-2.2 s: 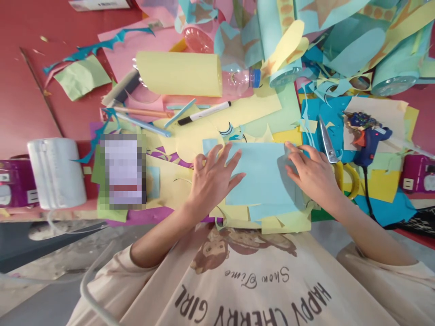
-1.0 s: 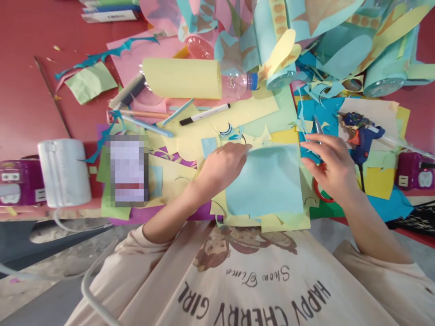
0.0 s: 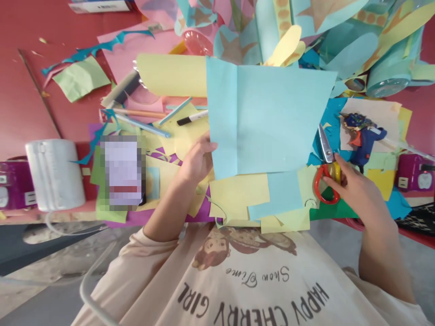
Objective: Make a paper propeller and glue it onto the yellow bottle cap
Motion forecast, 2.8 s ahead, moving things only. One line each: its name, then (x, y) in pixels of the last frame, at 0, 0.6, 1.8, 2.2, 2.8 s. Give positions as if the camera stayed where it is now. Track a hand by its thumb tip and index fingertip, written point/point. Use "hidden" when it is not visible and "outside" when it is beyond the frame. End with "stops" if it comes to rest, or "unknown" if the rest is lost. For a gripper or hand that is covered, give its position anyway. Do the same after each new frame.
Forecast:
large light blue paper sheet: (265, 120) (238, 83) (256, 87) (256, 84) (256, 83)
scissors with red and yellow handles: (329, 165) hidden (295, 192) (294, 190) hidden
left hand: (216, 144)/(221, 144) (213, 140)/(215, 131) (225, 151)/(228, 140) stops

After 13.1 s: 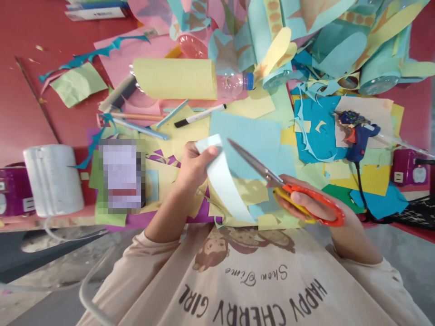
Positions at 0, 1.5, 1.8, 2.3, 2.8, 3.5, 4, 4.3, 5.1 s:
scissors with red and yellow handles: (282, 186) (297, 148) stops
light blue paper strip: (223, 179) (239, 179) (238, 174) (238, 174) (242, 174) (239, 172) (245, 179) (241, 179) (246, 180)
left hand: (218, 148)/(210, 165) (258, 157)/(234, 159) (255, 154)/(240, 161) (245, 149)/(241, 150) (246, 149)/(244, 149) (248, 149)/(246, 153) (248, 151)/(243, 159) stops
right hand: (286, 193)/(271, 198) (253, 145)/(256, 154) (256, 139)/(256, 149) (253, 146)/(257, 150) (251, 148)/(254, 154) (252, 145)/(260, 152) (252, 149)/(262, 157) (252, 150)/(260, 158) (251, 153)/(258, 160)

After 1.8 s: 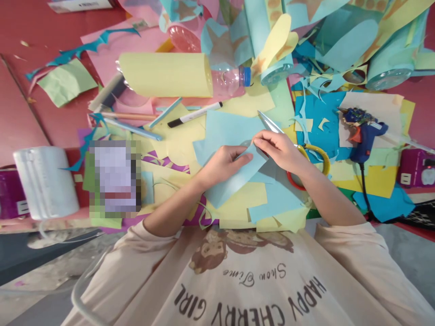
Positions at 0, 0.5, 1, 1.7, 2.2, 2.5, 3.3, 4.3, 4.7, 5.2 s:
light blue paper strip: (235, 177) (234, 177) (239, 177) (236, 175) (242, 182) (238, 182) (243, 183) (243, 169) (246, 159) (245, 170)
left hand: (253, 156)/(237, 163) (242, 150)/(238, 152) (243, 151)/(241, 151) (245, 151)/(243, 154) (245, 152)/(241, 161) (243, 153)/(238, 160) (243, 154)/(239, 163) (250, 158)/(242, 160) (248, 153)/(238, 158) (249, 146)/(239, 152)
right hand: (254, 140)/(254, 150) (250, 148)/(255, 152) (248, 150)/(252, 155) (248, 147)/(258, 153) (249, 150)/(260, 159) (249, 152)/(258, 160) (248, 155)/(256, 163) (260, 138)/(267, 146) (270, 123)/(274, 138) (250, 149)/(251, 138)

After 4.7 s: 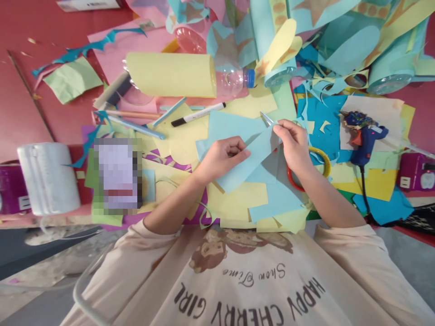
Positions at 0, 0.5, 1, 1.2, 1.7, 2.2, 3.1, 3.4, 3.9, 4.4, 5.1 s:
scissors with red and yellow handles: (309, 158) (309, 158) (309, 158) (309, 158) (309, 158) (309, 158) (309, 158) (309, 158) (309, 158) (309, 158) (298, 152)
light blue paper strip: (248, 159) (247, 170) (251, 170) (252, 170) (254, 172) (253, 170) (243, 166) (246, 170) (245, 171) (244, 170) (244, 177)
left hand: (251, 154)/(240, 158) (251, 146)/(241, 152) (243, 146)/(248, 144) (240, 146)/(248, 146) (248, 142)/(249, 144) (246, 144)/(249, 143) (233, 140)/(228, 133) (240, 143)/(234, 131) (248, 153)/(245, 151) (244, 150)/(250, 138) (244, 157)/(249, 142)
right hand: (273, 125)/(276, 140) (252, 149)/(254, 139) (260, 143)/(253, 141) (257, 141)/(252, 142) (252, 147)/(253, 145) (251, 150)/(253, 145) (274, 129)/(273, 138) (253, 155)/(249, 145) (263, 139)/(260, 144) (293, 134)/(294, 151) (297, 164)/(297, 144)

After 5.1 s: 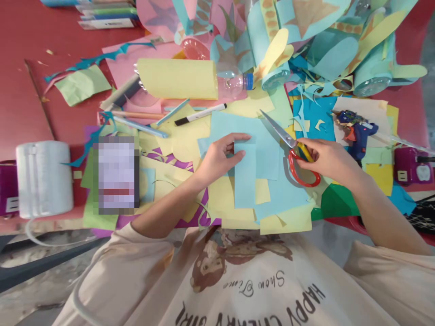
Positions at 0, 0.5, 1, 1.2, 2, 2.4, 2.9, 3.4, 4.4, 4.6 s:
scissors with red and yellow handles: (296, 149) (335, 159) (316, 160) (315, 159) (304, 162) (305, 162) (304, 163) (300, 165) (301, 151) (301, 151)
light blue paper strip: (245, 173) (245, 174) (244, 175) (244, 175) (247, 180) (247, 180) (245, 181) (247, 183) (242, 166) (243, 164)
left hand: (244, 153)/(249, 139) (244, 154)/(249, 140) (245, 156)/(251, 142) (244, 155)/(251, 141) (247, 161)/(257, 148) (248, 162)/(258, 147) (247, 162)/(257, 147) (248, 164)/(259, 150) (234, 142)/(241, 121) (236, 139)/(243, 134)
right hand: (296, 161)/(295, 142) (322, 178)/(322, 154) (308, 177)/(305, 151) (307, 175)/(305, 150) (297, 177)/(296, 158) (298, 177)/(298, 161) (299, 181)/(299, 162) (293, 185)/(294, 165) (310, 163)/(309, 146) (308, 156)/(306, 150)

